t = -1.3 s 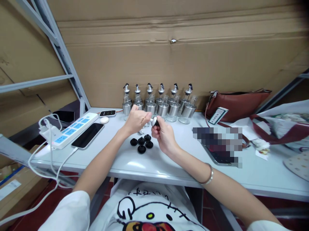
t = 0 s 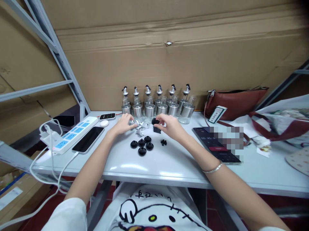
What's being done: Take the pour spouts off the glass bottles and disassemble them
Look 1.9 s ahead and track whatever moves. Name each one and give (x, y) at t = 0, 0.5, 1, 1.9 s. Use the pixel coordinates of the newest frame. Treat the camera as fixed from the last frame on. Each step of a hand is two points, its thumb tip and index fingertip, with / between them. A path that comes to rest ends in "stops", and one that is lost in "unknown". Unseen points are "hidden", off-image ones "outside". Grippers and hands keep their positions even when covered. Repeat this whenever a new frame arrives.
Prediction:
black spout stopper: (155, 122) (154, 135) (152, 140) hidden
left hand: (137, 124)/(133, 121) (141, 129)/(143, 122) (145, 130)/(145, 124) (144, 129)/(145, 124)
right hand: (155, 125)/(155, 121) (158, 136)/(150, 134) (156, 138)/(147, 137) (134, 157)/(129, 142)

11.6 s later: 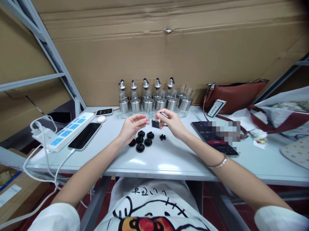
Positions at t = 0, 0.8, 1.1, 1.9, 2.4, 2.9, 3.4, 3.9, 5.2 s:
silver metal spout nozzle: (161, 118) (158, 123) (152, 121) (142, 118) (144, 118) (146, 122) (147, 119) (143, 118) (152, 123)
black spout stopper: hidden hidden (150, 126) (138, 121) (140, 121) hidden hidden hidden hidden
black spout lever: (164, 115) (158, 116) (155, 116) (163, 125) (159, 128) (157, 127) (156, 128) (156, 128) hidden
left hand: (148, 120)/(145, 117) (165, 130)/(165, 125) (156, 129)/(155, 125) (145, 118)/(143, 117) (146, 119)/(145, 118) (149, 123)/(147, 124) (148, 121)/(148, 121) (147, 118)/(147, 117) (154, 125)/(154, 124)
right hand: (156, 115)/(157, 116) (156, 115)/(157, 119) (152, 124)/(151, 114) (161, 117)/(165, 122) (163, 127)/(159, 129) (154, 124)/(152, 124) (157, 117)/(159, 124) (156, 132)/(166, 132) (154, 117)/(154, 126)

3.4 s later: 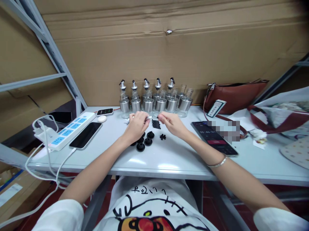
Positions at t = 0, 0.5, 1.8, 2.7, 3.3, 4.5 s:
silver metal spout nozzle: (147, 118) (144, 117) (152, 122) (148, 122) (149, 122) (140, 116)
left hand: (149, 120)/(149, 120) (148, 118)/(147, 117) (154, 125)/(155, 124) (151, 114)/(140, 124) (148, 116)/(141, 126) (140, 108)/(131, 119)
right hand: (158, 116)/(159, 124) (157, 131)/(166, 131) (155, 117)/(154, 125) (150, 121)/(158, 124) (154, 118)/(157, 121) (153, 127)/(154, 129)

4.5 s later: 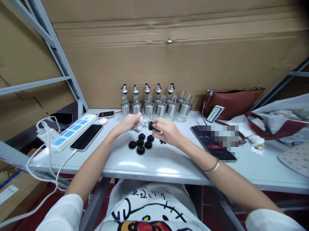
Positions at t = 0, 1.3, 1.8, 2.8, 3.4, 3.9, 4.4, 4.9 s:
black spout stopper: (151, 126) (146, 134) hidden hidden (136, 137) stops
glass bottle with steel sleeve: (169, 101) (169, 101) (169, 101) (169, 101) (169, 101) (168, 102) (174, 75) (173, 114)
silver pour spout with stopper: (171, 89) (171, 89) (171, 89) (171, 89) (171, 89) (171, 89) (190, 48) (177, 97)
black spout lever: (173, 85) (173, 85) (173, 85) (173, 85) (173, 85) (172, 86) (195, 39) (178, 90)
left hand: (141, 112)/(132, 122) (140, 122)/(139, 119) (140, 122)/(139, 119) (139, 123)/(139, 120) (136, 118)/(134, 118) (135, 116)/(131, 123) (136, 114)/(131, 121) (135, 118)/(137, 113)
right hand: (153, 130)/(154, 133) (151, 132)/(144, 133) (141, 157)/(137, 131) (133, 152)/(130, 136) (140, 123)/(142, 113) (167, 93)/(175, 91) (181, 53)/(185, 53) (172, 102)/(172, 98)

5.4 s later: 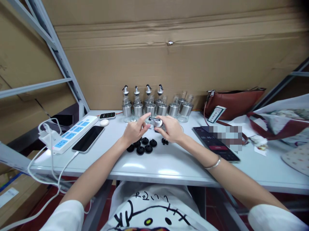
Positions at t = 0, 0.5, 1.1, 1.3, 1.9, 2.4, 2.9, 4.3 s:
glass bottle with steel sleeve: (163, 126) (162, 129) (163, 124) (164, 122) (175, 114) (173, 111) (172, 111) (175, 108)
silver pour spout with stopper: (157, 122) (155, 125) (154, 122) (153, 120) (148, 120) (146, 122) stops
black spout lever: (154, 119) (151, 123) (149, 121) (147, 119) (142, 119) (144, 119) (149, 122) (162, 118)
left hand: (149, 125)/(149, 114) (151, 125)/(151, 123) (151, 124)/(148, 122) (150, 123)/(145, 123) (144, 119)/(140, 124) (145, 121)/(140, 124) (149, 125)/(148, 124) (149, 131)/(150, 121)
right hand: (154, 127)/(153, 120) (150, 132)/(149, 119) (149, 129)/(153, 106) (152, 125)/(156, 107) (173, 109)/(179, 97) (178, 117)/(174, 102) (169, 114)/(170, 102) (165, 116)/(164, 122)

